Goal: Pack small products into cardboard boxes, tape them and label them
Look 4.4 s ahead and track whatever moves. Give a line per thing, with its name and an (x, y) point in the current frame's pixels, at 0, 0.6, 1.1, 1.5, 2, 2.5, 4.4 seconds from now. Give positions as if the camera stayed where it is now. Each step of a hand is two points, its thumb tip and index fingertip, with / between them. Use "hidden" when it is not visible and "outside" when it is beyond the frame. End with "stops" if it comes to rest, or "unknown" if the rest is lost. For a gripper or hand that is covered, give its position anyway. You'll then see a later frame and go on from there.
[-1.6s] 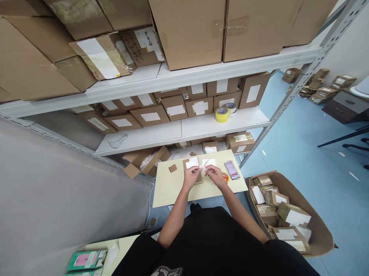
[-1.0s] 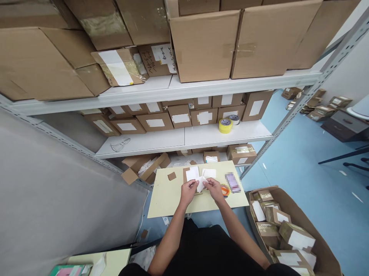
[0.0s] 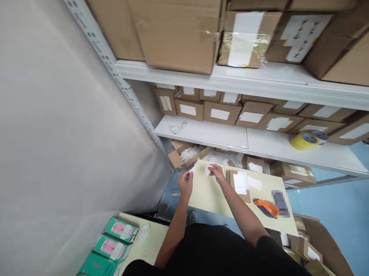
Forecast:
small taped cardboard box: (239, 186) (239, 186) (239, 186) (239, 186) (239, 186) (238, 183) (226, 180)
white adhesive label: (193, 169) (189, 170) (239, 183) (240, 185) (235, 186) (235, 186) (228, 180)
left hand: (191, 172)/(192, 173) (189, 177)/(190, 178) (234, 194)/(232, 190) (238, 191)/(231, 190) (233, 192)/(229, 192) (231, 193)/(229, 192) (224, 190)/(222, 179)
right hand: (208, 167)/(210, 167) (197, 165)/(198, 171) (237, 189)/(237, 193) (242, 192)/(244, 197) (238, 195)/(242, 192) (238, 196)/(241, 194) (232, 190)/(232, 193)

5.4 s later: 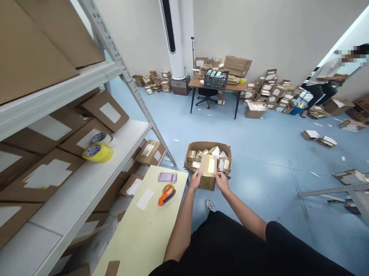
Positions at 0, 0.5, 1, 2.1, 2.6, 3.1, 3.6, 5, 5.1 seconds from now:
small taped cardboard box: (208, 171) (225, 147) (194, 156) hidden hidden hidden hidden hidden hidden
orange and blue tape dispenser: (167, 195) (167, 195) (167, 195) (166, 199) (170, 194) (159, 200) (136, 213) (102, 248) (100, 241)
left hand: (201, 170)/(201, 166) (211, 149)/(207, 145) (190, 163)/(186, 158) (148, 228)/(140, 227) (165, 227)/(159, 228) (159, 223)/(154, 222) (108, 245)/(110, 235) outside/(71, 274) outside/(67, 268)
right hand: (215, 173)/(214, 174) (226, 153)/(227, 148) (197, 160)/(196, 154) (168, 198)/(163, 194) (175, 200)/(170, 195) unknown

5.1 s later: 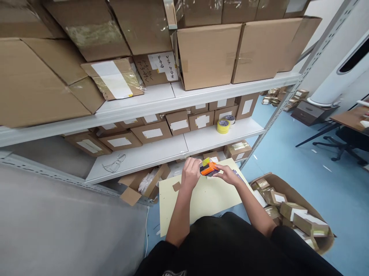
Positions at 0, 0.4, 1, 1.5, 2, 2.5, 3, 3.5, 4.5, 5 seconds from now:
orange and blue tape dispenser: (209, 168) (216, 160) (214, 139) (207, 138) stops
left hand: (199, 163)/(203, 165) (208, 154)/(211, 153) (211, 156)/(201, 146) (199, 162)/(194, 154) (194, 181)/(188, 173) (163, 258)/(150, 253) outside outside outside outside
right hand: (212, 175)/(210, 169) (218, 166)/(216, 160) (217, 144)/(216, 139) (212, 141)/(208, 136) (198, 159)/(194, 154) (166, 229)/(160, 222) outside outside outside outside

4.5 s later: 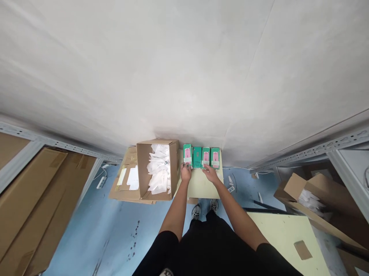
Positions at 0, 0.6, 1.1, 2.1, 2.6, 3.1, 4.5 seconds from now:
green and pink product box: (187, 155) (186, 155) (189, 158) outside outside outside outside
left hand: (189, 167)/(189, 164) (188, 164)/(185, 161) (191, 169)/(188, 164) outside/(280, 264) outside/(283, 275) outside unknown
right hand: (201, 169)/(201, 165) (189, 161)/(189, 160) (192, 167)/(194, 165) outside/(282, 274) outside unknown

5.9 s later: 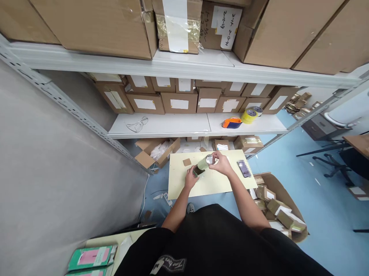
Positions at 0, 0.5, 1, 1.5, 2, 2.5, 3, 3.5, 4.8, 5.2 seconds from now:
pale green tumbler: (205, 163) (211, 160) (211, 161) (211, 161) (212, 163) (214, 163) (211, 161) (208, 160) (209, 157) (208, 157)
left hand: (198, 178)/(194, 166) (200, 179)/(197, 168) (200, 179)/(195, 165) (200, 181)/(196, 165) (204, 175)/(195, 165) (205, 171)/(192, 161) (200, 174)/(189, 161) (215, 162)/(208, 150) (212, 152)/(198, 138) (213, 152)/(199, 139)
right hand: (209, 166)/(210, 157) (217, 160)/(219, 152) (214, 163)/(216, 154) (214, 163)/(216, 154) (215, 164)/(217, 155) (217, 164)/(220, 156) (213, 161)/(216, 153) (212, 157)/(213, 150) (208, 168)/(217, 150) (207, 169)/(216, 151)

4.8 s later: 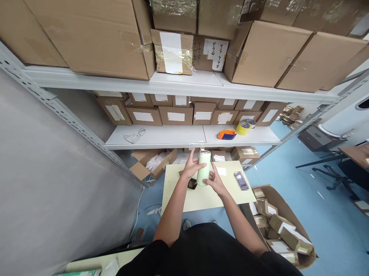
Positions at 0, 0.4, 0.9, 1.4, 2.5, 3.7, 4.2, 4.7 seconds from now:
green and pink product box: (192, 183) (192, 183) (192, 183) (192, 183) (193, 181) (196, 181) (179, 174) (181, 171)
pale green tumbler: (204, 168) (203, 168) (203, 167) (202, 169) (201, 174) (197, 178) (179, 171) (181, 169)
left hand: (206, 163)/(193, 149) (207, 163)/(195, 150) (205, 165)/(193, 150) (205, 169)/(191, 154) (196, 187)/(195, 176) (196, 186)/(194, 182) (184, 176)/(177, 168) (183, 171)/(175, 163)
right hand: (202, 180)/(212, 161) (201, 180)/(211, 162) (201, 179)/(212, 163) (201, 179)/(211, 162) (206, 171)/(206, 164) (196, 185)/(198, 177) (180, 179)/(181, 170) (196, 173)/(195, 162)

